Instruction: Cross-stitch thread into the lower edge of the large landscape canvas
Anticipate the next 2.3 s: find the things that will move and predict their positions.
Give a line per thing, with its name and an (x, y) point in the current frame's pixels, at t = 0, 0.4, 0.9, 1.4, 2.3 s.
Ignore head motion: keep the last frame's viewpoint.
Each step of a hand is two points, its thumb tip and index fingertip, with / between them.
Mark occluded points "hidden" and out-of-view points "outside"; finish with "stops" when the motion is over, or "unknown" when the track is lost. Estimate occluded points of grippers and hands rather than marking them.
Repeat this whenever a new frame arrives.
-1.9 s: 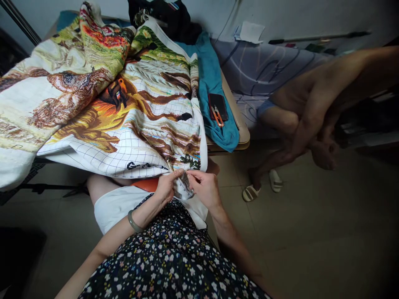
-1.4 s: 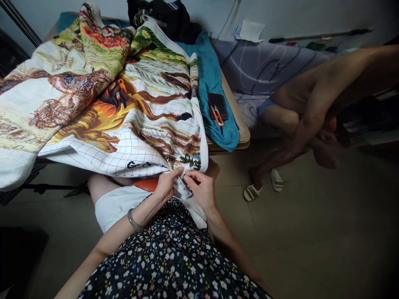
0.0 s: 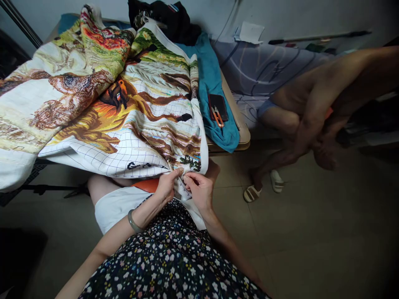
sewing needle with thread: (183, 174) (184, 172) (193, 165) (227, 152) (186, 174)
right hand: (186, 176)/(183, 176) (186, 173)/(186, 173) (196, 161)/(195, 165) (233, 147)/(230, 150) (191, 176)/(184, 173)

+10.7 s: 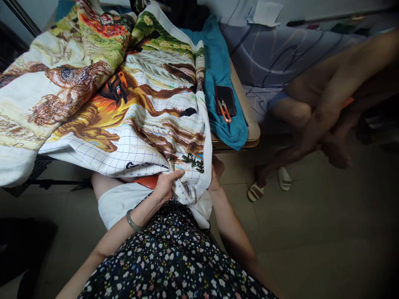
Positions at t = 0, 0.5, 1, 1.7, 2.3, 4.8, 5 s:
sewing needle with thread: hidden hidden hidden (201, 168) (186, 171) hidden hidden

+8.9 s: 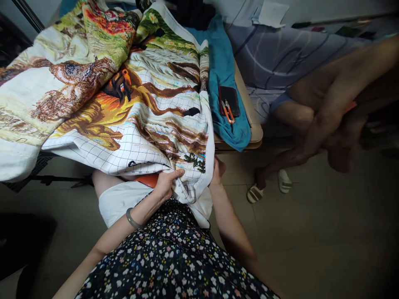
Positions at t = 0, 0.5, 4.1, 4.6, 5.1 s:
sewing needle with thread: hidden (199, 165) hidden (185, 171) (198, 168)

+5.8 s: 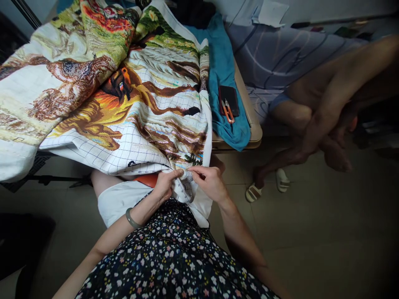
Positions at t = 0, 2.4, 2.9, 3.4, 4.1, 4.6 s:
sewing needle with thread: (187, 169) hidden hidden hidden (201, 168) (187, 169)
right hand: (192, 171)/(185, 170) (199, 163)/(202, 160) (199, 164)/(203, 163) (220, 154)/(217, 152) (209, 162)/(208, 166) (193, 171)/(185, 170)

